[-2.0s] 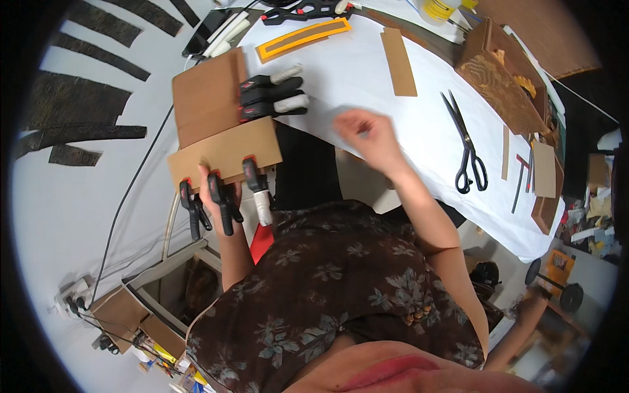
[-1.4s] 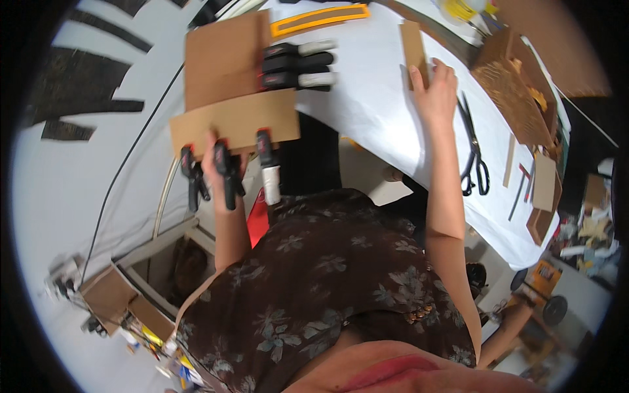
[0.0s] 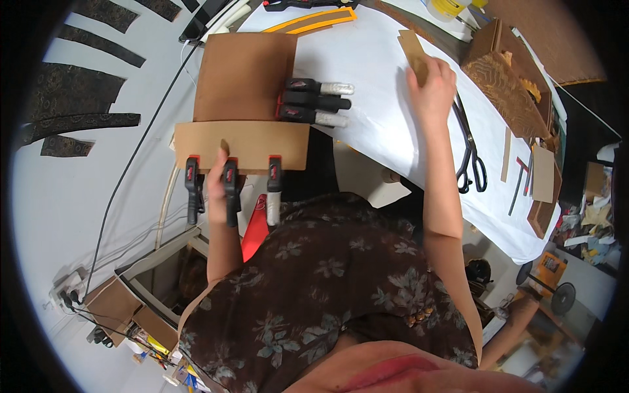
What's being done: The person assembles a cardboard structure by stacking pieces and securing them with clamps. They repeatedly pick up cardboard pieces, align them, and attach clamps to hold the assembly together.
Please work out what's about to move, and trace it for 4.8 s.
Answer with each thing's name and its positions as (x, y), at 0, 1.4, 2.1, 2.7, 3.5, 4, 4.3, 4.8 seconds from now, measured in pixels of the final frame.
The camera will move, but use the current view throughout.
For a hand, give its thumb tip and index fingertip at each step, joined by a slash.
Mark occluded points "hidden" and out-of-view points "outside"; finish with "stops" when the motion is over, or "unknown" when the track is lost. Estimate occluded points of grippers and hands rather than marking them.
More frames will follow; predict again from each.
clamped brown cardboard assembly: (244, 106) (205, 124) (252, 103) (246, 96) (273, 91) (276, 97) (274, 90) (316, 97)
plain tan cardboard strip: (415, 56) (426, 85) stops
yellow-bordered strip template: (313, 21) (329, 27) (207, 104) (213, 95) (242, 85) (248, 82) (245, 76) (299, 87)
left hand: (218, 148)/(229, 140) (191, 167)/(201, 150) (244, 136)/(259, 135) (234, 138)/(254, 138) (233, 130)/(258, 123) (223, 134)/(248, 105) (235, 126)/(256, 118) (293, 121)/(300, 125)
right hand: (410, 69)/(420, 57) (350, 44)/(361, 31) (251, 107)/(249, 85) (394, 76)/(411, 77) (426, 70)/(391, 63) (405, 91)/(389, 102) (428, 81)/(419, 78) (224, 67)/(222, 40)

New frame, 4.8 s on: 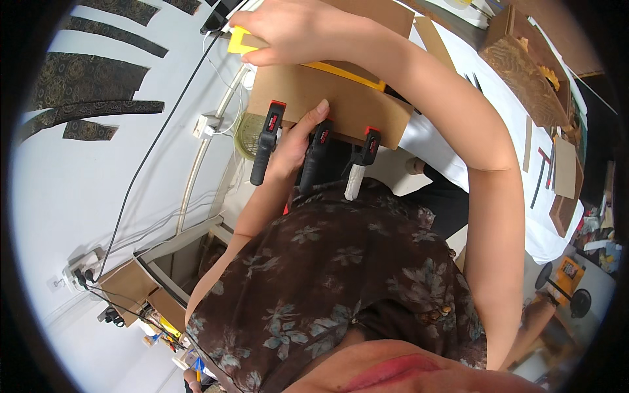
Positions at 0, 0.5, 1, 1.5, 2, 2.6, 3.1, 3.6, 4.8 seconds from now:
clamped brown cardboard assembly: (334, 79) (280, 68) (277, 48) (293, 49) (298, 66) (330, 76) (339, 55) (341, 35) (474, 48)
yellow-bordered strip template: (310, 61) (447, 48) (442, 53) (442, 53) (442, 53) (442, 53) (442, 53) (442, 53) hidden
left hand: (312, 102)/(319, 106) (256, 96)/(269, 94) (251, 64)/(268, 60) (268, 106)/(281, 94) (267, 114)/(263, 84) (299, 116)/(294, 86) (301, 100)/(289, 80) (358, 128)/(352, 109) (451, 85)/(449, 79)
right hand: (241, 48)/(239, 25) (418, 10)/(425, 3) (357, 38)/(338, 58) (357, 61)/(345, 65) (368, 99)/(359, 98) (387, 94)/(388, 91) (388, 68)/(387, 65) (391, 56)/(389, 53) (514, 242)/(510, 236)

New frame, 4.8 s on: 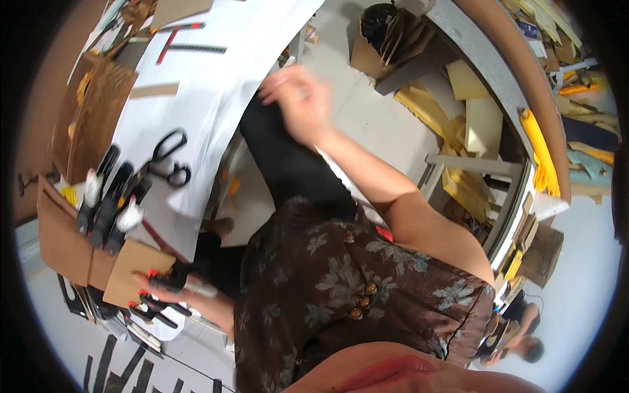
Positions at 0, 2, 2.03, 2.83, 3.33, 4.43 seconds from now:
clamped brown cardboard assembly: (98, 260) (100, 157) (98, 176) (134, 285) (146, 270) (158, 281)
black spring clamp with white-taped handle: hidden (367, 20) (361, 28) (268, 171) (211, 225) (222, 236)
left hand: (132, 273)/(131, 250) (110, 196)/(105, 165) (111, 200)/(107, 168) (166, 292)/(160, 265) (178, 272)/(178, 257) (193, 286)/(188, 263)
right hand: (275, 84)/(269, 91) (378, 27)/(377, 26) (379, 42)/(377, 38) (290, 169)/(266, 160) (236, 240)/(224, 216) (269, 242)/(247, 209)

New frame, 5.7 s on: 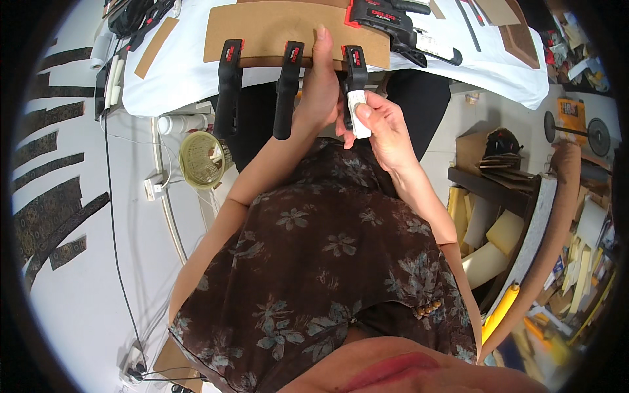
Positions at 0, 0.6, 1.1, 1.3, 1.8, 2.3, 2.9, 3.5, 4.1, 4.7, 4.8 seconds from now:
clamped brown cardboard assembly: (290, 22) (303, 9) (342, 7) outside outside (398, 18) outside outside outside (368, 4) (343, 14)
black spring clamp with white-taped handle: (388, 24) (383, 60) (363, 97) (261, 35) outside outside outside hidden hidden outside outside
large black spring clamp with red tips: hidden hidden hidden hidden hidden hidden hidden hidden hidden (505, 133) (484, 134)
left hand: (317, 31)/(359, 34) (327, 59)/(328, 55) (223, 31)/(282, 12) (263, 29)/(291, 4) (357, 63)/(356, 22) (311, 81)/(340, 22) (275, 28)/(310, 13) outside outside (295, 41)/(305, 18) (269, 55)/(285, 30)
right hand: (359, 103)/(344, 111) (449, 39)/(466, 28) outside outside (408, 68)/(418, 32) (418, 59)/(420, 27) (430, 70)/(438, 53) (493, 138)/(496, 139) (504, 139)/(504, 141) (487, 146)/(487, 116) (472, 165)/(454, 123)

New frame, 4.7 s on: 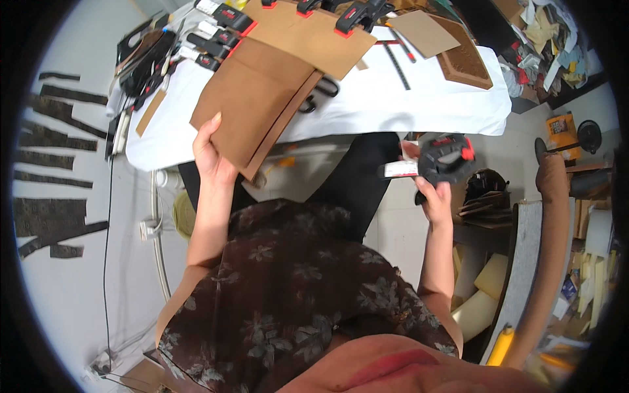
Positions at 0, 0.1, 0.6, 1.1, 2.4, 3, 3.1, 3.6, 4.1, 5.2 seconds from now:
clamped brown cardboard assembly: (270, 79) (250, 92) (184, 88) (170, 71) (162, 81) (161, 92) (162, 90) (169, 120) (99, 164) (109, 146)
black spring clamp with white-taped handle: (226, 15) (208, 34) hidden hidden hidden hidden hidden (129, 87) (67, 154) (80, 134)
large black spring clamp with red tips: (437, 164) (388, 172) (203, 228) (212, 62) (133, 121) (175, 95) (184, 87) (206, 117) (280, 54) (287, 52)
left hand: (214, 119)/(229, 99) (199, 130)/(215, 110) (153, 121)/(164, 109) (136, 104)/(144, 95) (131, 100)/(141, 92) (127, 111)/(135, 99) (126, 111)/(136, 98) (135, 156)/(142, 140) (91, 205)/(93, 192) (93, 180)/(98, 167)
right hand: (416, 182)/(417, 153) (382, 202)/(365, 166) (262, 262)/(214, 235) (273, 77)/(288, 68) (205, 25)/(243, 53) outside/(269, 45) outside/(278, 58) (250, 138)/(265, 119) (294, 57)/(302, 37) (200, 79)/(201, 66)

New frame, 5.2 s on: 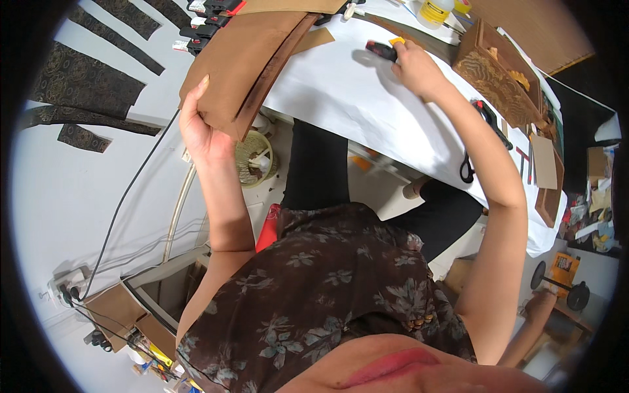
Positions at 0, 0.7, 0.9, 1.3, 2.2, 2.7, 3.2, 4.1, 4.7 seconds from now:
clamped brown cardboard assembly: (251, 54) (268, 53) (272, 52) (259, 36) (313, 50) (329, 69) (312, 41) (368, 84) (337, 99)
black spring clamp with white-taped handle: (214, 5) hidden hidden hidden hidden hidden hidden outside (292, 44)
black spring clamp with white-taped handle: (385, 51) (374, 33) (386, 39) (408, 42) (460, 54) (468, 78) (468, 67) (453, 100) (424, 91)
left hand: (198, 83)/(209, 68) (224, 64)/(226, 49) (225, 61)/(230, 47) (207, 52)/(241, 35) (233, 65)/(260, 51) (252, 78)/(279, 64) (253, 59)/(288, 50) (320, 108)/(321, 81) (336, 136)/(320, 104)
right hand: (392, 65)/(399, 52) (389, 47)/(408, 44) (393, 47)/(414, 56) outside (455, 38)/(458, 22) (464, 68)/(477, 45) (472, 78)/(510, 41) (416, 89)/(398, 89) (382, 101)/(368, 99)

